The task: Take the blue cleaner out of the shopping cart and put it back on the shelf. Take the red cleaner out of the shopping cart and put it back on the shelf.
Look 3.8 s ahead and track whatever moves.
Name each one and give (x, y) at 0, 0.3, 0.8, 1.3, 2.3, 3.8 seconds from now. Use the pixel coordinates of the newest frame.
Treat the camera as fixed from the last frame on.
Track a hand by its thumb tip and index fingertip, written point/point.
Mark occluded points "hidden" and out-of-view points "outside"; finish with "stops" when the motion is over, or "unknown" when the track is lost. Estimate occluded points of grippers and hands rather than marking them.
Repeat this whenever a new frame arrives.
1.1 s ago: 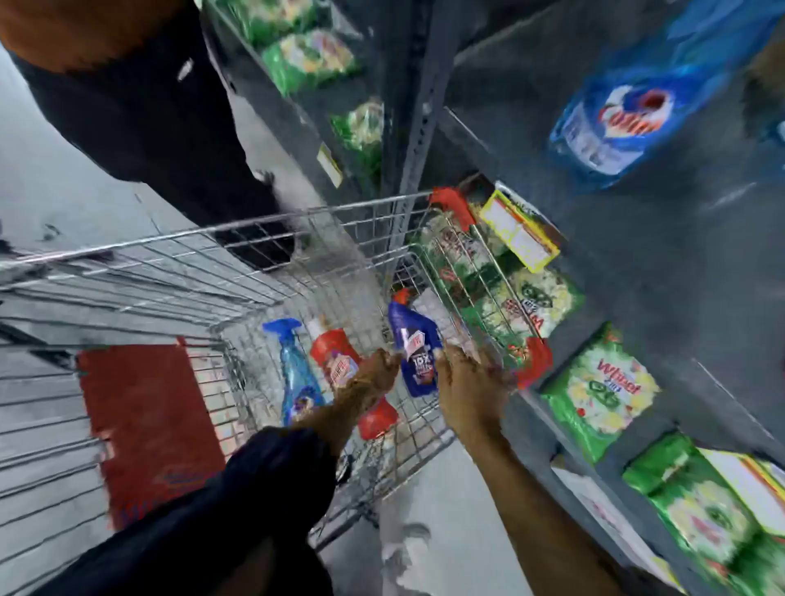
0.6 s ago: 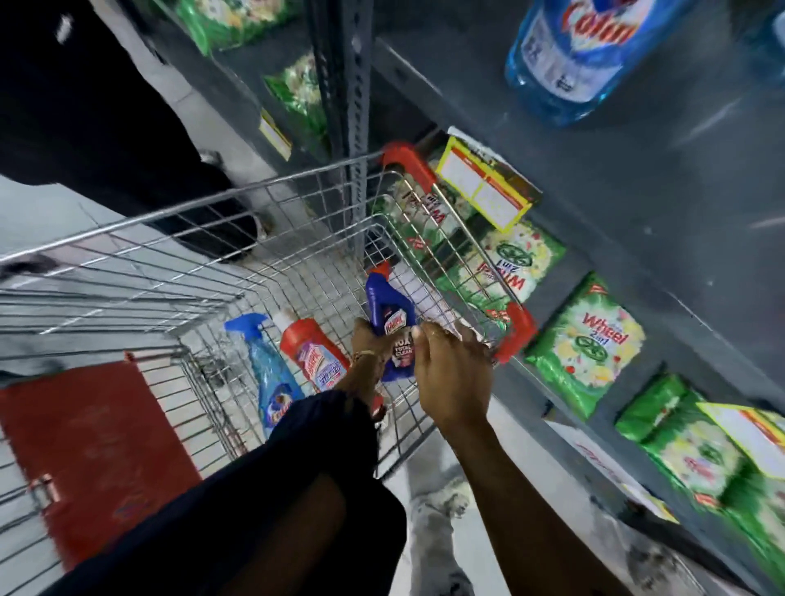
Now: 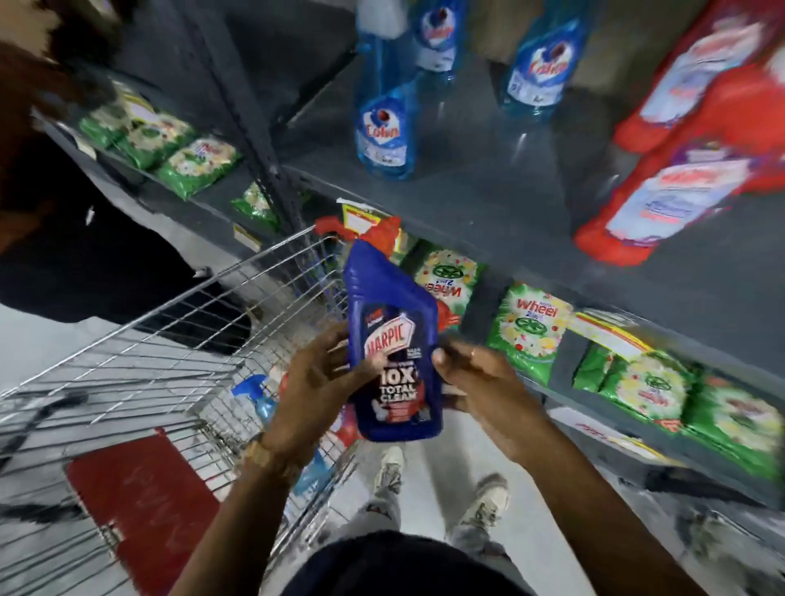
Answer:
dark blue Harpic bottle: (391, 344) (646, 413) outside outside hidden outside
red Harpic bottle: (345, 424) (345, 424) (345, 424) (345, 424) (345, 424) (536, 383)
left hand: (386, 362)/(378, 333) (590, 399)/(600, 381) outside outside (311, 397)/(308, 405) (518, 384)/(541, 383)
right hand: (432, 356)/(416, 350) (669, 433)/(637, 414) outside outside (338, 368)/(338, 365) (588, 425)/(570, 394)

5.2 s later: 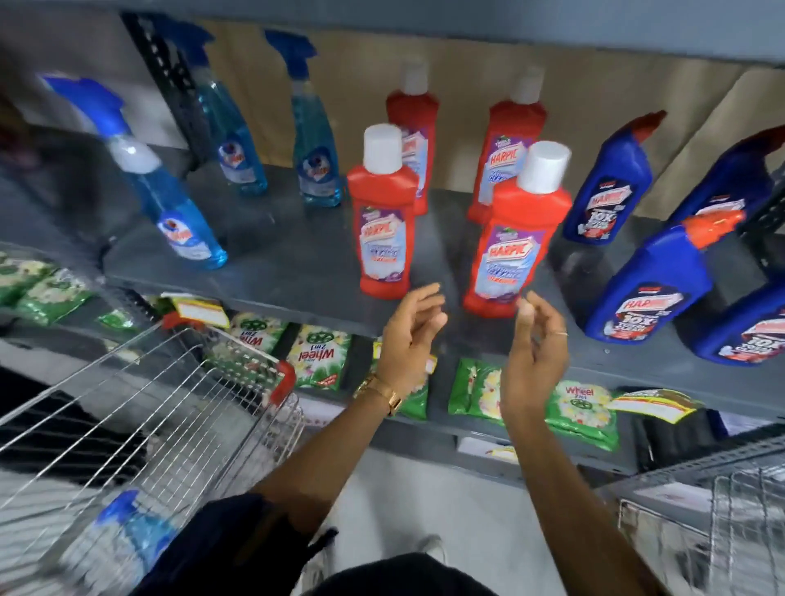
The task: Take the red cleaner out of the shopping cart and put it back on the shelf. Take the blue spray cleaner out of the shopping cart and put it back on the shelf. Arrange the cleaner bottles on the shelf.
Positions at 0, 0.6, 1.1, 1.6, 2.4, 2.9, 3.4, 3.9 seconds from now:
blue Colin spray bottle: (145, 531) (145, 531) (151, 551) (107, 433) (260, 273) (285, 208) stops
left hand: (440, 317)/(437, 291) (142, 550)/(134, 570) (167, 552)/(155, 568) (114, 472)/(98, 444) (231, 302)/(233, 269) (261, 232)/(259, 210) (313, 276)/(249, 231) (326, 281)/(248, 246)
right hand: (527, 308)/(528, 295) (168, 477)/(176, 477) (181, 486)/(183, 485) (120, 447)/(128, 444) (278, 309)/(266, 301) (297, 241)/(297, 228) (382, 311)/(401, 316) (447, 286)/(499, 281)

